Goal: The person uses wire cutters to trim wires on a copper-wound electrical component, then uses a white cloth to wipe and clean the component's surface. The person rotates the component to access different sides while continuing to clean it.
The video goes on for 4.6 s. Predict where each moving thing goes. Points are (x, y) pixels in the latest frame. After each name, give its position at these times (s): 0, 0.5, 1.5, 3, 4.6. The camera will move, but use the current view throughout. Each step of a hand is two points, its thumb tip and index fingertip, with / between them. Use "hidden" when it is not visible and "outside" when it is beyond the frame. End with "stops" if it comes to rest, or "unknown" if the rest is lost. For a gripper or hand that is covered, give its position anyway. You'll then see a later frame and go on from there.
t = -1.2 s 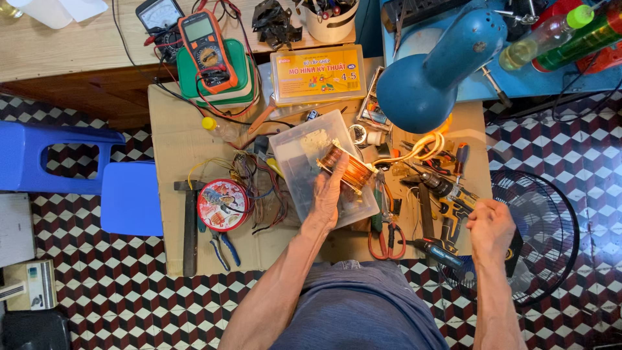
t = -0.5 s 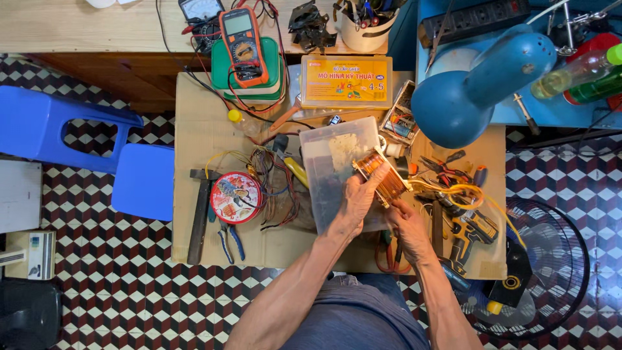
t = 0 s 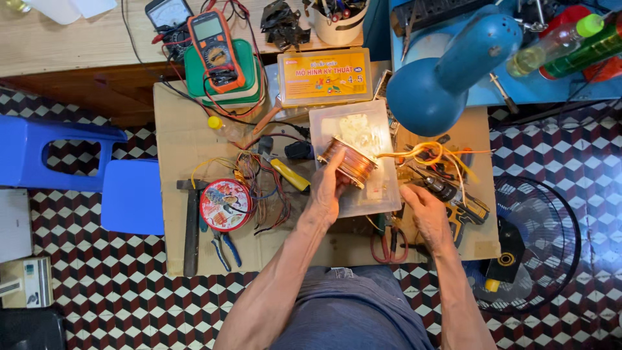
copper-wound transformer coil with yellow leads: (349, 162) (354, 170) (356, 169) (291, 230) (230, 337)
translucent plastic box: (355, 156) (368, 169) stops
left hand: (340, 151)/(346, 159) (332, 153)/(340, 158) (323, 177)/(339, 178) (316, 221)/(298, 225) (267, 327)/(239, 319)
right hand: (405, 190)/(404, 187) (446, 240)/(458, 235) (369, 204)/(369, 174) (453, 172)/(451, 174) (536, 227)/(537, 228)

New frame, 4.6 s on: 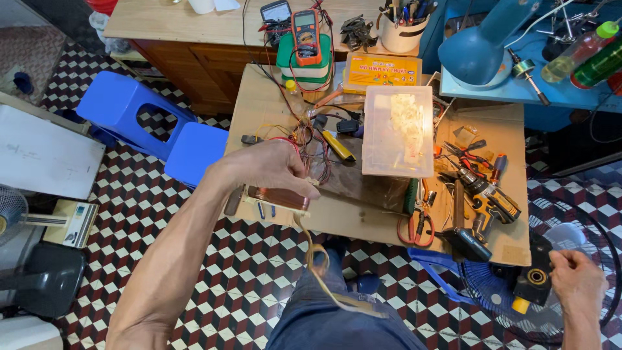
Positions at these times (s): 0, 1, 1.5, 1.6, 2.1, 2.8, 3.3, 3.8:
copper-wound transformer coil with yellow leads: (279, 197) (278, 102) (328, 121) (333, 128) (334, 143) (342, 145) (337, 169) (339, 121)
left hand: (310, 193)/(287, 192) (248, 92)/(266, 91) (295, 109)/(316, 100) (302, 115)/(325, 108) (315, 118)/(336, 131) (341, 134)/(344, 131) (338, 145)/(356, 154) (324, 102)/(336, 108)

